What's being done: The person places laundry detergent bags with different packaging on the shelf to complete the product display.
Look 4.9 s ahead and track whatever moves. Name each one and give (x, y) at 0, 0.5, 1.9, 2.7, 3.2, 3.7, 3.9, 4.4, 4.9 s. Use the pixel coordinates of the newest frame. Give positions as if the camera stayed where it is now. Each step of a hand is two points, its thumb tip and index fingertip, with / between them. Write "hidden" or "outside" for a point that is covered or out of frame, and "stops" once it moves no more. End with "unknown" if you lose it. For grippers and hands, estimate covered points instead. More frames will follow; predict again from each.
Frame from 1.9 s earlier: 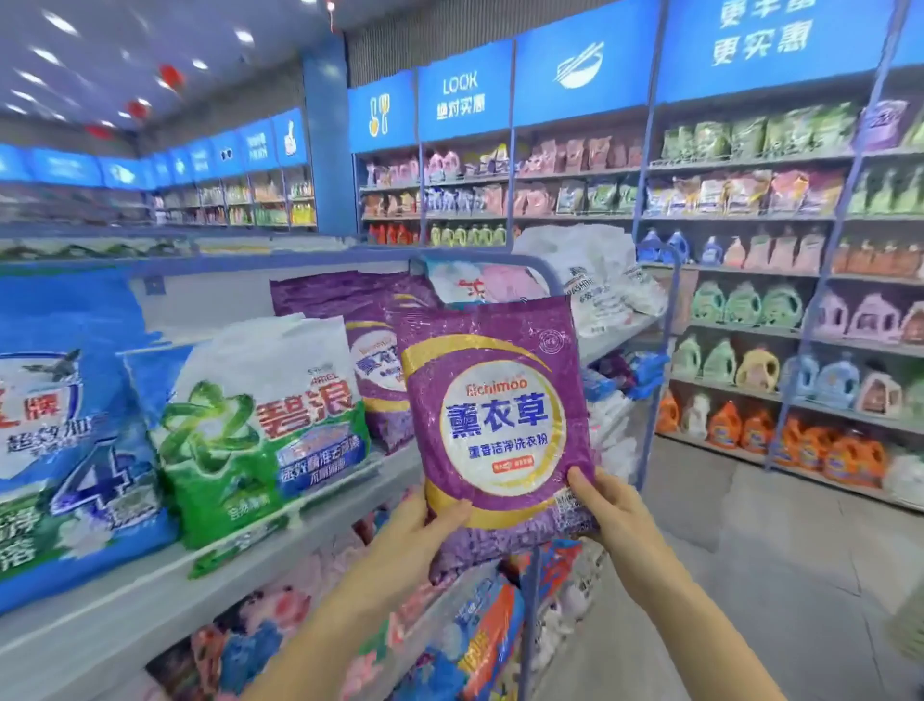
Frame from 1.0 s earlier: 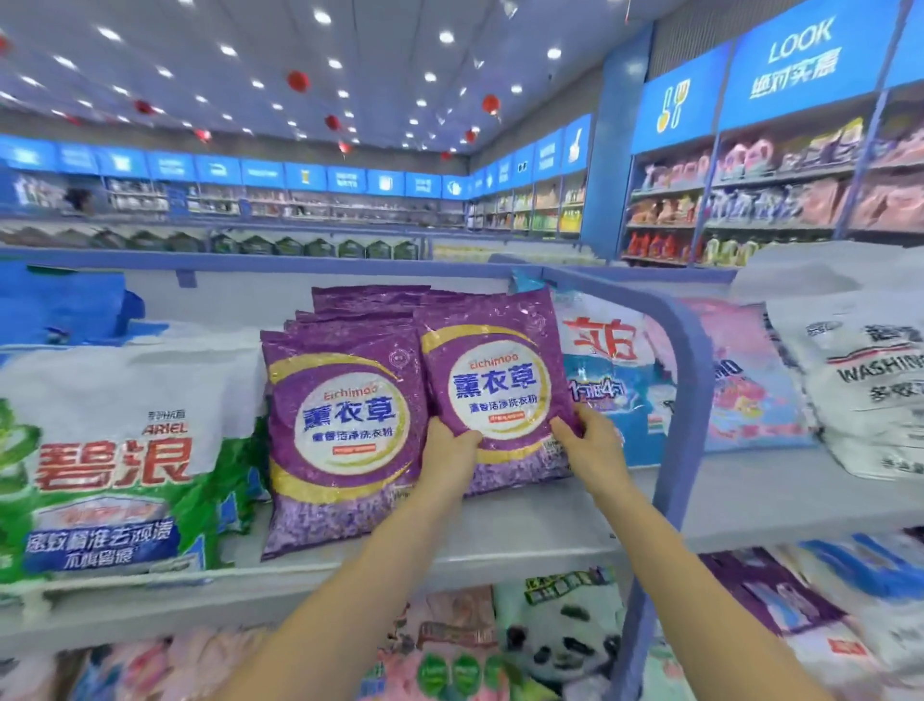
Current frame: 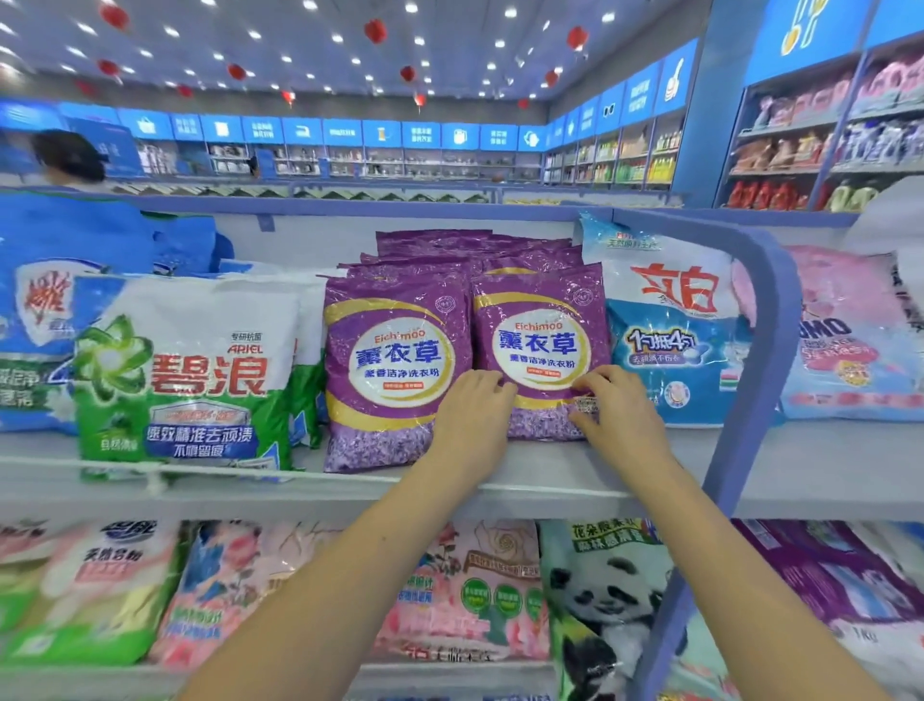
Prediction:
left hand: (495, 418)/(504, 393) (161, 499)/(165, 475) outside outside outside outside outside outside outside
right hand: (570, 408)/(578, 379) (370, 451)/(377, 445) outside outside outside outside outside unknown

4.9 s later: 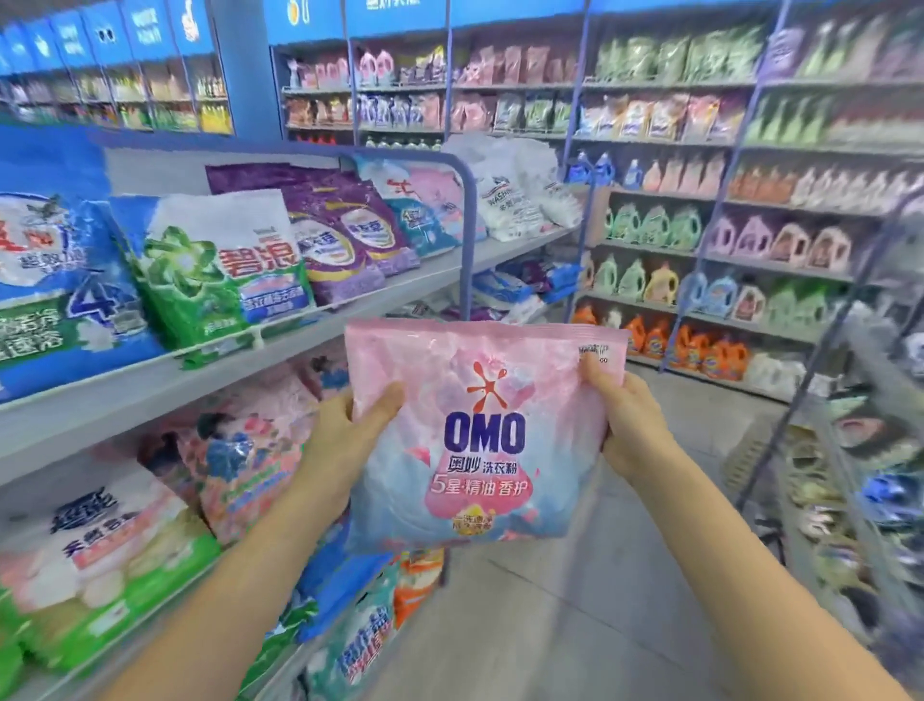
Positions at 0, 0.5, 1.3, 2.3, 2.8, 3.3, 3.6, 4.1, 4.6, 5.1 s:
pink and blue OMO detergent bag: (481, 437) (552, 306) (527, 215) (462, 218) (474, 213) (467, 217) stops
left hand: (415, 385)/(406, 398) (508, 257)/(502, 293) (501, 189)/(501, 205) (450, 184)/(451, 196) (491, 237)/(471, 211) (493, 235)/(464, 214) (506, 255)/(496, 245) (472, 335)/(451, 341) (468, 341)/(446, 347) (509, 336)/(492, 317)
right hand: (580, 357)/(562, 365) (610, 263)/(600, 266) (554, 175)/(547, 182) (473, 176)/(465, 184) (492, 219)/(480, 204) (486, 221)/(468, 211) (531, 230)/(527, 232) (491, 324)/(482, 313) (487, 324)/(475, 326) (501, 318)/(488, 319)

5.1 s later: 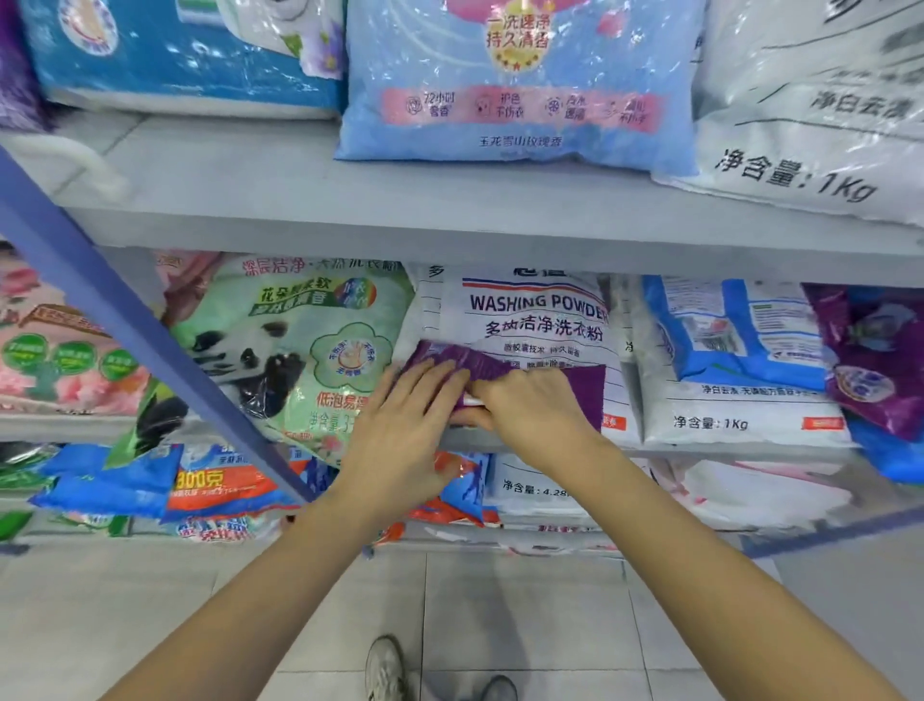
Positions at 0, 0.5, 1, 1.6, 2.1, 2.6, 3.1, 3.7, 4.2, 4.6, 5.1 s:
purple Eichimoo lavender detergent bag: (505, 384) (483, 341) (476, 386) outside outside outside stops
left hand: (455, 461)/(457, 381) (432, 376)/(401, 350) (409, 498)/(394, 429) outside outside outside outside (307, 376)/(333, 341) (543, 416)/(520, 381) (556, 412)/(516, 385) (558, 412)/(517, 385)
right hand: (442, 408)/(463, 375) (624, 307)/(596, 305) (544, 176)/(547, 217) unknown

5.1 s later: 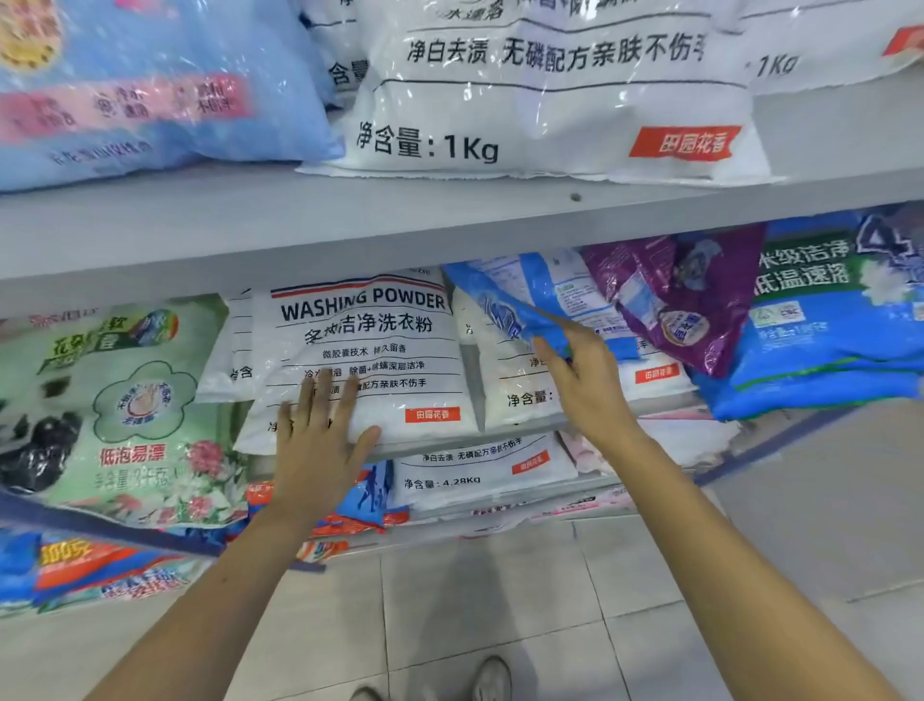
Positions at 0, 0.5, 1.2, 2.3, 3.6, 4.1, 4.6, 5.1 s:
blue Diao brand detergent bag: (541, 301) (577, 354) (424, 170) outside hidden hidden hidden hidden
left hand: (379, 418)/(353, 393) (452, 414)/(427, 385) outside unknown
right hand: (532, 330)/(520, 319) (713, 239)/(705, 282) (712, 210)/(586, 184) unknown

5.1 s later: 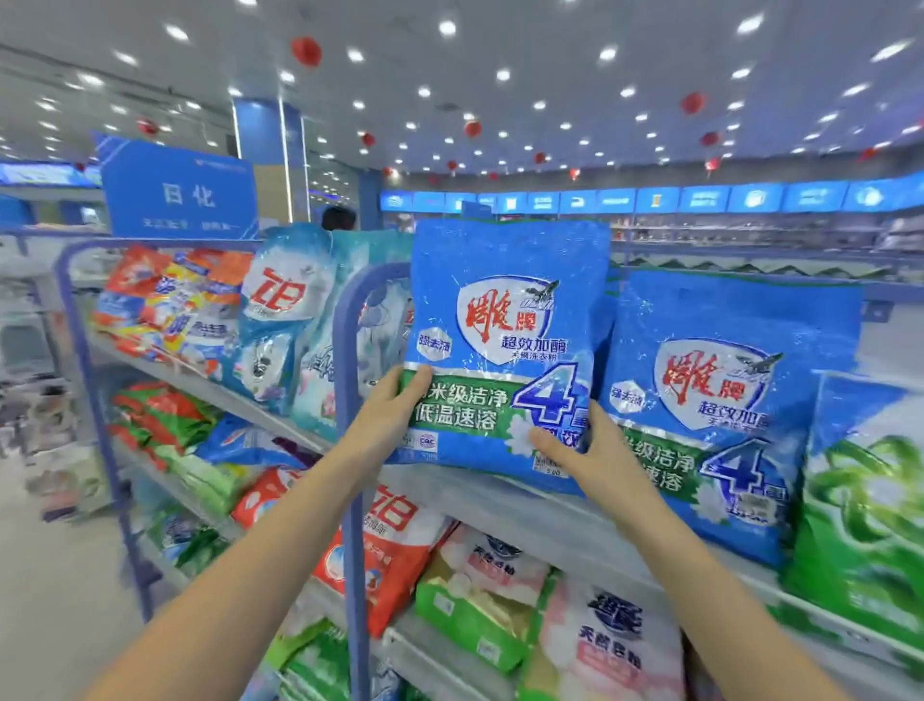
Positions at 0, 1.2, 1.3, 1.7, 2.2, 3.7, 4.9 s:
blue Diao brand detergent bag: (502, 351) (508, 371) (507, 369) (507, 374) (506, 374) hidden hidden
purple Eichimoo lavender detergent bag: hidden (315, 461) (315, 461) (315, 461) (315, 461) (315, 461) (232, 468)
left hand: (430, 366)/(438, 373) (421, 376)/(430, 374) (415, 370)/(433, 375) (412, 364)/(427, 374) (419, 367)/(412, 350) (218, 458)/(221, 441) (199, 518)/(247, 464)
right hand: (527, 430)/(544, 403) (479, 443)/(514, 436) (489, 411)/(517, 415) (520, 384)/(527, 409) (534, 369)/(549, 373) (283, 468)/(310, 449) (231, 455)/(247, 462)

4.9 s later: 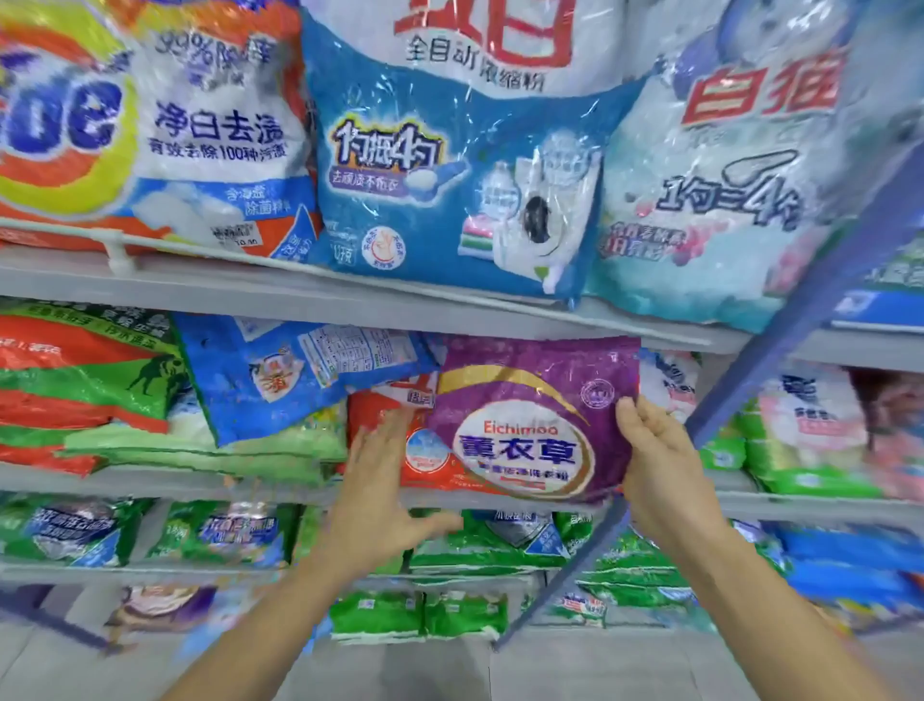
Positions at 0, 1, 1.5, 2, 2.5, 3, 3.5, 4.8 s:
purple Eichimoo lavender detergent bag: (531, 419) outside outside outside outside outside outside hidden
left hand: (474, 510)/(417, 399) outside outside outside outside outside outside outside
right hand: (612, 404)/(582, 402) outside outside outside outside outside outside outside

